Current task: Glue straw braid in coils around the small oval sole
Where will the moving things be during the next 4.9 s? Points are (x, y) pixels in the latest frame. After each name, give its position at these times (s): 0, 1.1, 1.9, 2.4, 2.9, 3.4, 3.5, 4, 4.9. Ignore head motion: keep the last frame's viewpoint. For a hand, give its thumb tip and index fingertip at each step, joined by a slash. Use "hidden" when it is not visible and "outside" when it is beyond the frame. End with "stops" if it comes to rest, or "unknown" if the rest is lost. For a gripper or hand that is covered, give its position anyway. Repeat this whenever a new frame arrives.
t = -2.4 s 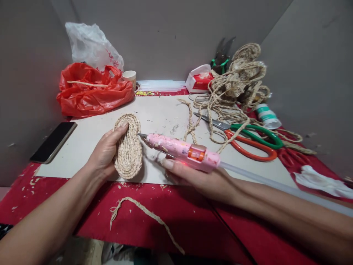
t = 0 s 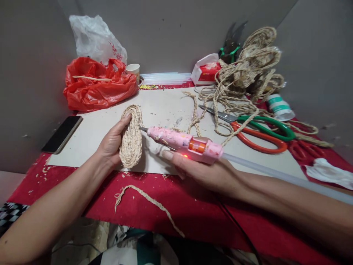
small oval woven straw sole: (131, 138) (129, 136) (127, 135) (117, 132) (95, 123) (113, 114) (117, 114) (126, 121) (130, 126)
pink hot glue gun: (184, 144) (185, 153) (185, 158) (175, 176) (152, 154) (156, 154) stops
long straw braid: (193, 123) (193, 123) (193, 123) (193, 123) (193, 123) (150, 111) (151, 111) (148, 119) (151, 123)
left hand: (131, 117)/(139, 116) (128, 113)/(132, 111) (126, 111)/(132, 113) (114, 109)/(118, 112) (86, 97)/(89, 93) (104, 75)/(103, 72) (111, 78)/(109, 75) (132, 103)/(123, 94) (136, 105)/(127, 97)
right hand: (163, 153)/(155, 147) (163, 166)/(155, 159) (164, 170)/(159, 171) (168, 181)/(177, 181) (163, 174)/(165, 157) (150, 102)/(148, 113) (150, 106)/(151, 116) (148, 118)/(147, 123) (145, 116)/(151, 118)

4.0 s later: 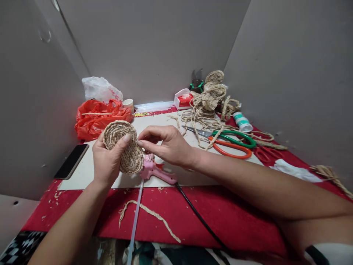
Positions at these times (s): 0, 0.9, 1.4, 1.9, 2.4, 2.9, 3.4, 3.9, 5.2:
small oval woven straw sole: (126, 148) (129, 151) (128, 152) (131, 152) (123, 150) (125, 142) (123, 143) (123, 142) (116, 142)
left hand: (129, 137)/(123, 131) (131, 137)/(126, 132) (134, 140)/(128, 135) (137, 141)/(131, 135) (125, 136)/(121, 133) (132, 138)/(132, 136) (133, 141)/(132, 138) (134, 142)/(133, 138) (123, 139)/(124, 136)
right hand: (139, 145)/(139, 148) (136, 144)/(142, 144) (137, 145)/(140, 146) (136, 147)/(140, 147) (136, 148)/(136, 147) (138, 145)/(136, 140) (142, 146)/(132, 144) (140, 151)/(133, 151) (138, 160)/(129, 145)

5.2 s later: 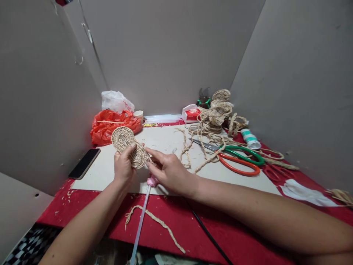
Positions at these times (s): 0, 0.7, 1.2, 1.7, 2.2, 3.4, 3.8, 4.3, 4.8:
small oval woven straw sole: (130, 147) (135, 131) (138, 123) (133, 136) (132, 138) (139, 147) (139, 149) (139, 149) (142, 151)
long straw braid: (149, 156) (160, 141) (219, 160) (210, 167) (155, 149) (166, 163) (169, 164) (172, 165) (172, 165)
left hand: (137, 145)/(136, 143) (145, 146)/(149, 143) (117, 141)/(120, 152) (124, 125)/(138, 121) (129, 130)/(135, 128) (148, 150)/(143, 145) (148, 149)/(143, 144) (145, 147)/(144, 145) (150, 148)/(149, 148)
right hand: (148, 165)/(140, 151) (153, 146)/(149, 131) (158, 138)/(155, 123) (152, 152)/(148, 138) (151, 150)/(144, 145) (152, 149)/(153, 152) (150, 150)/(154, 150) (151, 147)/(154, 151) (151, 151)/(156, 158)

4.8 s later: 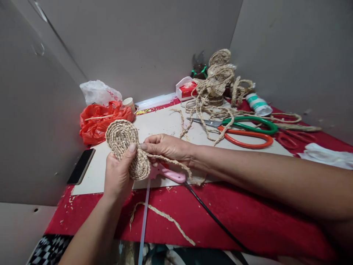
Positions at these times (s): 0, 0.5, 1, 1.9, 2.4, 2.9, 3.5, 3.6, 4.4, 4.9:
small oval woven straw sole: (128, 149) (125, 148) (120, 143) (125, 126) (123, 132) (124, 147) (79, 142) (72, 145) (89, 145) (104, 145)
pink hot glue gun: (160, 171) (160, 171) (160, 171) (160, 171) (160, 171) (160, 171) (160, 171) (160, 171) (152, 180) (177, 142)
long straw braid: (165, 159) (158, 155) (144, 147) (156, 158) (161, 156) (143, 156) (136, 135) (138, 128) (157, 170) (157, 170)
left hand: (137, 144)/(138, 144) (130, 142)/(131, 141) (113, 137)/(124, 132) (110, 139)/(115, 137) (111, 139)/(111, 138) (133, 146)/(137, 140) (86, 134)/(84, 133) (79, 135)/(77, 135) (95, 138)/(92, 136) (108, 139)/(107, 136)
right hand: (137, 148)/(148, 153) (133, 141)/(142, 154) (134, 160)/(139, 157) (135, 149)/(139, 145) (135, 142)/(138, 146) (140, 158)/(143, 160) (160, 141)/(150, 138) (164, 126)/(158, 124) (161, 185)/(155, 167) (162, 162)/(170, 171)

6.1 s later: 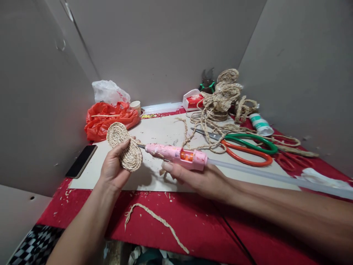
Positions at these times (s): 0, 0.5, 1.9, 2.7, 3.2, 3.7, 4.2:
small oval woven straw sole: (125, 146) (125, 147) (124, 147) (124, 147) (126, 145) (124, 145) (117, 155)
pink hot glue gun: (175, 155) (176, 156) (175, 156) (177, 160) (178, 161) (185, 152) (185, 151)
left hand: (129, 142)/(129, 138) (129, 142)/(130, 138) (128, 142)/(131, 139) (127, 142)/(129, 138) (133, 141)/(133, 140) (120, 144)/(119, 145) unknown
right hand: (162, 166)/(148, 152) (161, 165)/(148, 150) (161, 167)/(151, 161) (162, 170)/(162, 177) (163, 174)/(151, 158) (171, 166)/(160, 153) (170, 161)/(188, 167)

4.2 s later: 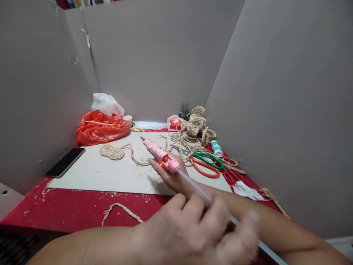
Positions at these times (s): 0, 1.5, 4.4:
small oval woven straw sole: (112, 152) (112, 152) (117, 143)
left hand: (239, 247)/(252, 219) (181, 185)/(185, 174) (115, 135)/(115, 135)
right hand: (150, 161)/(162, 167) (157, 156)/(166, 163) (151, 157)/(159, 170)

